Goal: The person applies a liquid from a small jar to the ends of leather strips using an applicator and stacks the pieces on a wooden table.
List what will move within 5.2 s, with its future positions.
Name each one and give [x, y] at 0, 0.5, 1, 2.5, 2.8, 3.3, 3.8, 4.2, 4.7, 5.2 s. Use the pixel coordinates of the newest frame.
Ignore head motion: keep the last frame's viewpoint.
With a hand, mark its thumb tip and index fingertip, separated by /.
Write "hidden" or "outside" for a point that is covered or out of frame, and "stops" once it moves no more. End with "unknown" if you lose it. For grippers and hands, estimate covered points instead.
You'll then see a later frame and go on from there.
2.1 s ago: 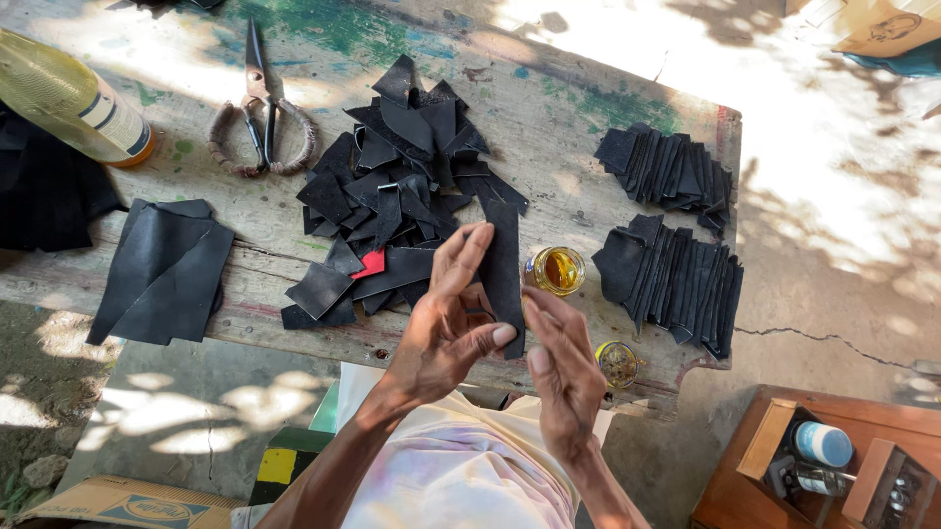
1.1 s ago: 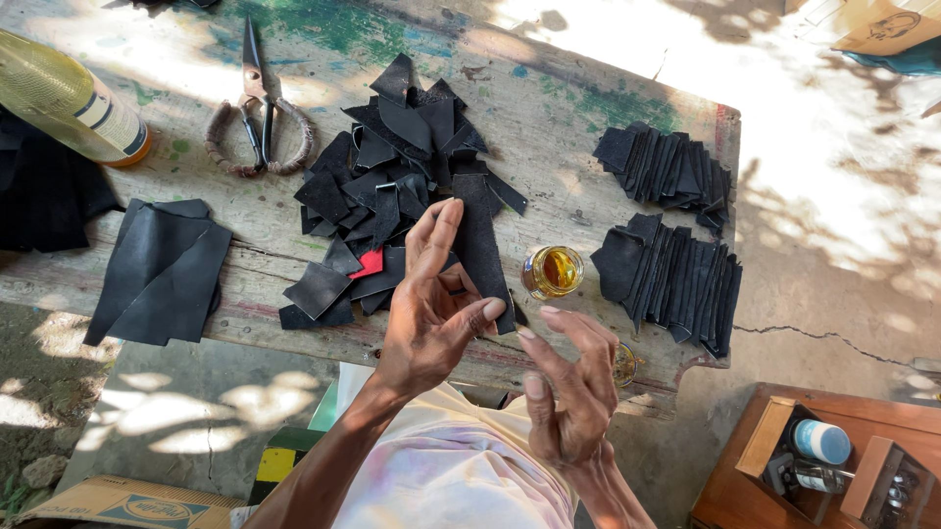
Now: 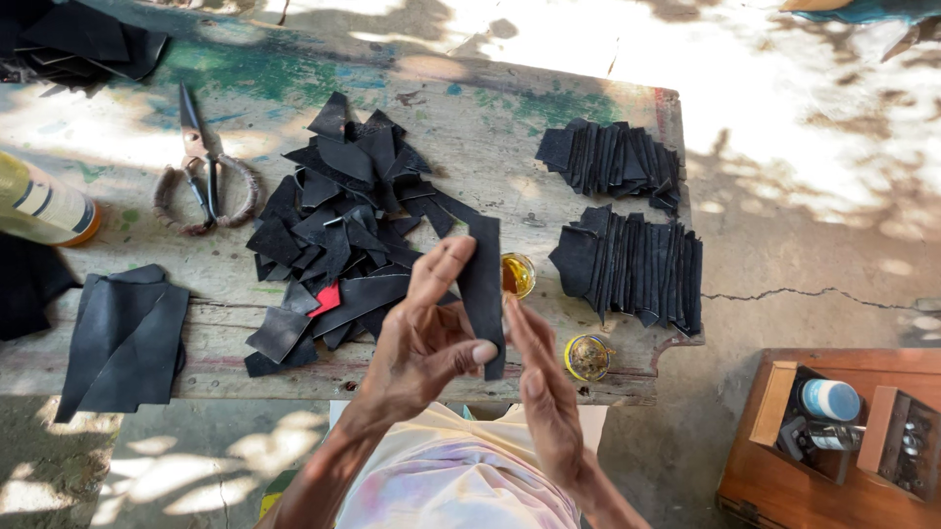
long black leather strip: [484, 294] [589, 241] [596, 250] [552, 252] stops
tapered black leather strip: hidden hidden hidden [448, 302] [407, 288] [433, 315] [443, 324] [420, 316] [460, 335] [455, 327]
left hand: [496, 352]/[465, 241] [570, 285]/[570, 197] [578, 261]/[582, 224] [425, 311]/[433, 286] [396, 303]/[392, 299] [422, 336]/[414, 322] [438, 344]/[436, 312] [408, 314]/[377, 276] [458, 358]/[452, 288] [453, 350]/[447, 277]
right hand: [532, 373]/[511, 299] [631, 314]/[664, 277] [583, 282]/[644, 207] [508, 326]/[540, 236] [534, 324]/[508, 312] [536, 325]/[510, 316] [508, 310]/[512, 266] [461, 339]/[504, 262] [488, 331]/[492, 279] [488, 342]/[480, 295]

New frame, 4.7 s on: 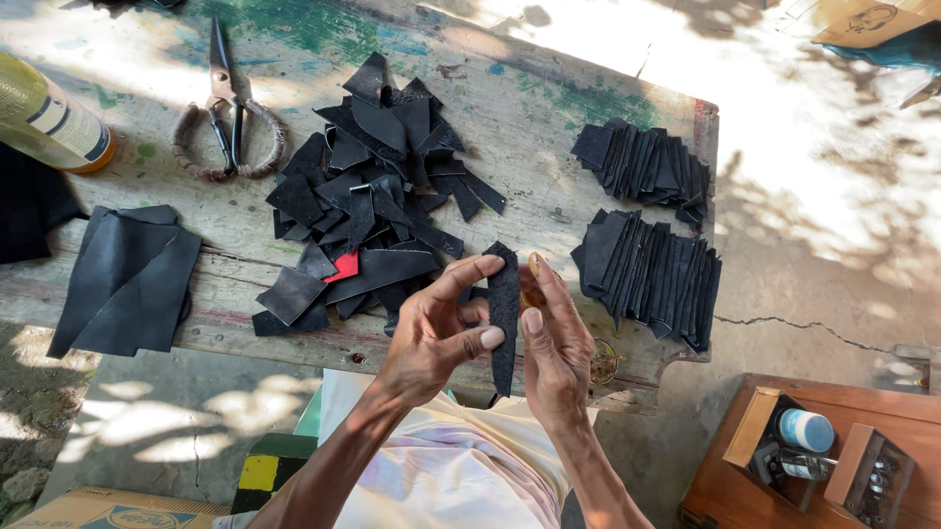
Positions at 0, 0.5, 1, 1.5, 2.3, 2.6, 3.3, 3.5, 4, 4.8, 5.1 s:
tapered black leather strip: [503, 316] [502, 307] [501, 287] [496, 273] [482, 255] [466, 262] [486, 266] [482, 263] [560, 342] [617, 258] [603, 245]
left hand: [500, 338]/[499, 268] [500, 330]/[497, 255] [506, 316]/[492, 230] [505, 304]/[482, 214] [501, 282]/[464, 195] [475, 287]/[447, 207] [498, 295]/[471, 216] [493, 289]/[464, 213] [540, 365]/[572, 284] [603, 251]/[615, 225] [516, 194]/[515, 192]
right hand: [530, 315]/[539, 265] [531, 326]/[527, 278] [534, 347]/[528, 290] [523, 371]/[521, 316] [530, 365]/[527, 334] [557, 328]/[550, 305] [509, 360]/[514, 297] [512, 386]/[515, 337] [599, 325]/[591, 262] [639, 338]/[667, 303] [543, 333]/[601, 257]

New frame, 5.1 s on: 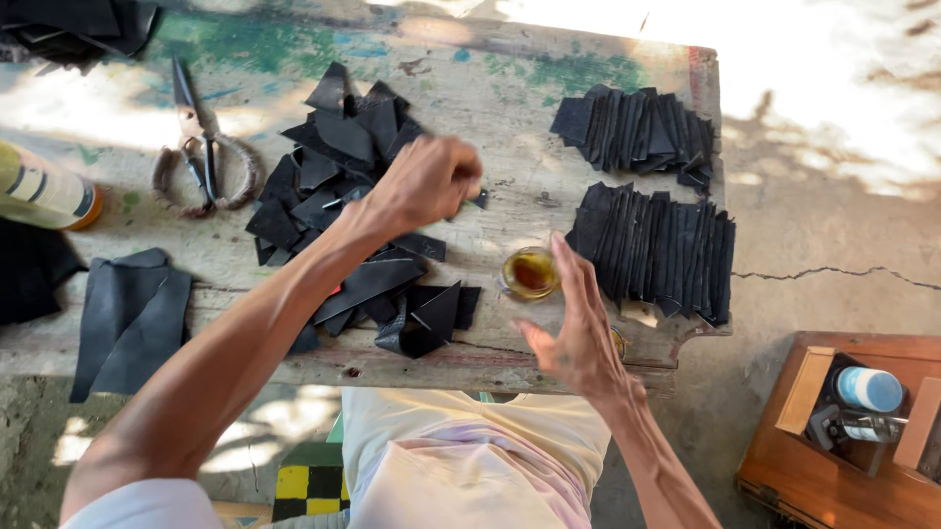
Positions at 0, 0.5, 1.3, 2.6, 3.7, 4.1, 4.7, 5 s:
triangular black leather piece: [437, 312] [417, 310] [421, 282] [461, 293] [456, 279] [460, 275] [568, 119] [558, 126]
left hand: [471, 184]/[471, 182] [438, 311]/[430, 289] [414, 288]/[423, 271] [479, 323]/[480, 259] [473, 311]/[476, 250] [480, 310]/[483, 254] [566, 137]/[568, 115] [554, 149]/[568, 129]
right hand: [514, 324]/[557, 239] [548, 304]/[510, 276] [550, 303]/[513, 293] [508, 309]/[512, 247] [506, 314]/[500, 261] [510, 306]/[506, 255] [554, 312]/[528, 296] [556, 308]/[526, 292]

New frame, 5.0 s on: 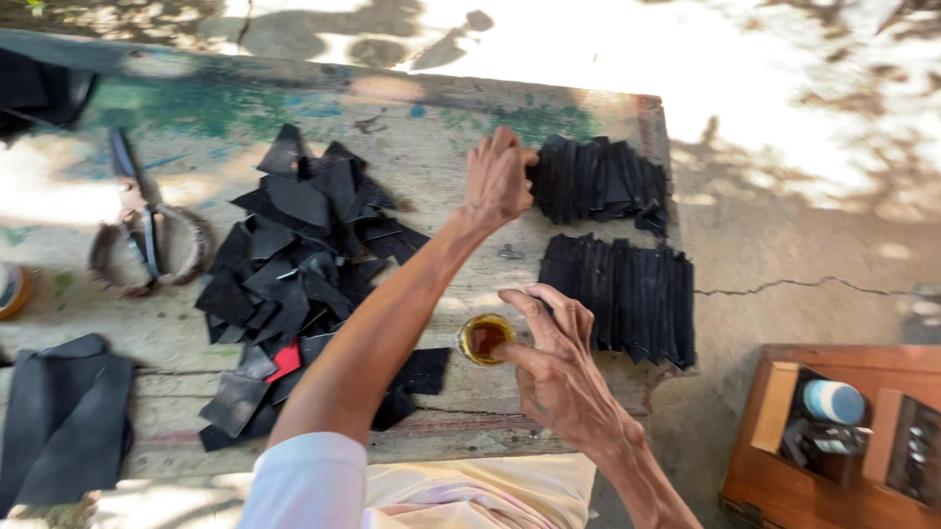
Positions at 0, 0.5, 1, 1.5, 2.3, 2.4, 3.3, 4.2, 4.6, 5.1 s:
short rectangular black leather piece: hidden [350, 191] [403, 299] [467, 371] [479, 407] [479, 405] [463, 397] [458, 379] [452, 369] [460, 386]
left hand: [514, 187]/[526, 167] [332, 185]/[343, 195] [380, 289]/[381, 276] [445, 372]/[459, 360] [476, 416]/[461, 358] [475, 412]/[459, 359] [465, 414]/[468, 354] [463, 403]/[459, 331] [459, 395]/[453, 322] [457, 411]/[465, 337]
right hand: [527, 366]/[495, 354] [513, 359]/[483, 348] [463, 321]/[482, 252] [501, 372]/[530, 291] [500, 395]/[560, 333] [497, 393]/[556, 337] [495, 401]/[515, 344] [478, 442]/[474, 399] [474, 460]/[473, 419] [491, 447]/[476, 378]

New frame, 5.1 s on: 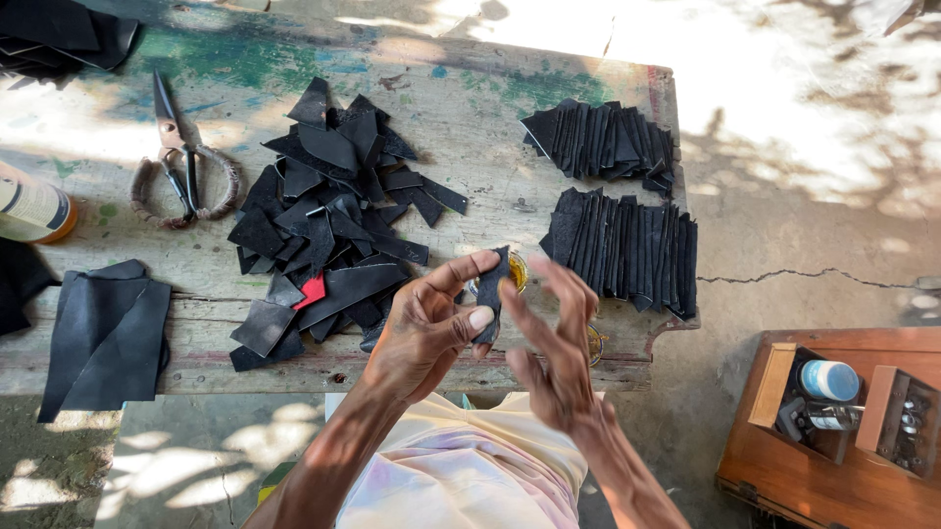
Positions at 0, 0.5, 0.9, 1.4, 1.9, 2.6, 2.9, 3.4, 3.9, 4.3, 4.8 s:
short rectangular black leather piece: [490, 297] [515, 147] [549, 138] [553, 135] [540, 137] stops
short angled black leather piece: hidden hidden hidden hidden [338, 116] [442, 320] [454, 332] [427, 333] [417, 332] [428, 326] [441, 320]
left hand: [487, 314]/[494, 260] [510, 159]/[514, 121] [552, 142]/[563, 111] [544, 144]/[550, 113] [358, 141]/[352, 123] [450, 354]/[446, 318] [454, 352]/[457, 317] [440, 359]/[431, 302] [428, 357]/[427, 310] [436, 352]/[438, 301] [444, 353]/[451, 293]
right hand: [516, 349]/[505, 289] [537, 302]/[551, 262] [551, 302]/[566, 264] [546, 317]/[512, 294] [512, 304]/[500, 290] [510, 304]/[502, 285] [503, 302]/[508, 277] [505, 313]/[487, 277] [536, 297]/[500, 283] [542, 304]/[506, 295] [473, 336]/[477, 276]

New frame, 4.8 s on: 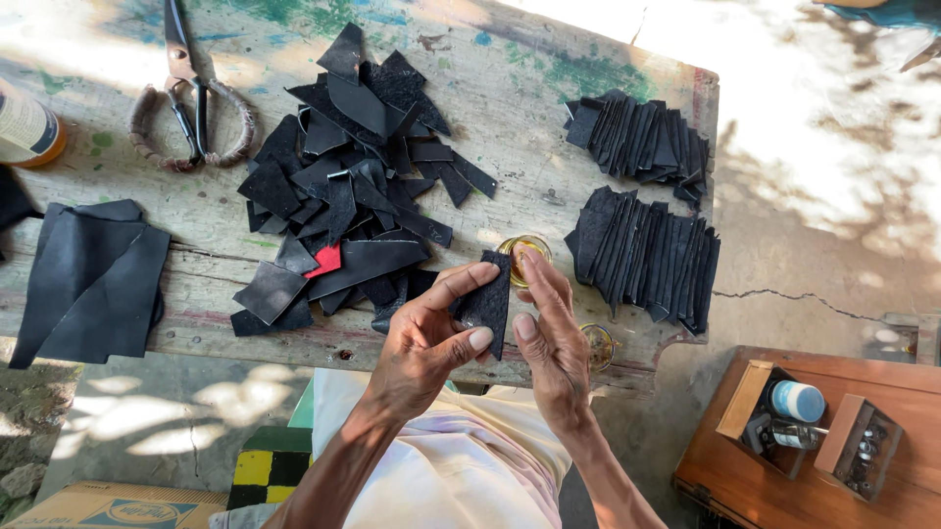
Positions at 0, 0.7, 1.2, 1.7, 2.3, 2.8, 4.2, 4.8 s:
short angled black leather piece: [487, 303] [472, 283] [490, 296] [555, 136] [593, 116] stops
wide black leather strip: [404, 90] [404, 90] [404, 90] [404, 90] [404, 90] [404, 90] [502, 317] [508, 320]
left hand: [488, 338]/[495, 275] [484, 317]/[478, 256] [489, 332]/[498, 268] [541, 146]/[561, 118] [573, 126]/[597, 102] [487, 66]/[512, 65] [506, 348]/[513, 268] [514, 352]/[519, 270]
right hand: [518, 324]/[527, 261] [511, 371]/[504, 332] [523, 357]/[513, 291] [564, 299]/[536, 277] [575, 295]/[547, 273] [571, 291]/[544, 276] [534, 310]/[556, 253] [535, 338]/[542, 287]

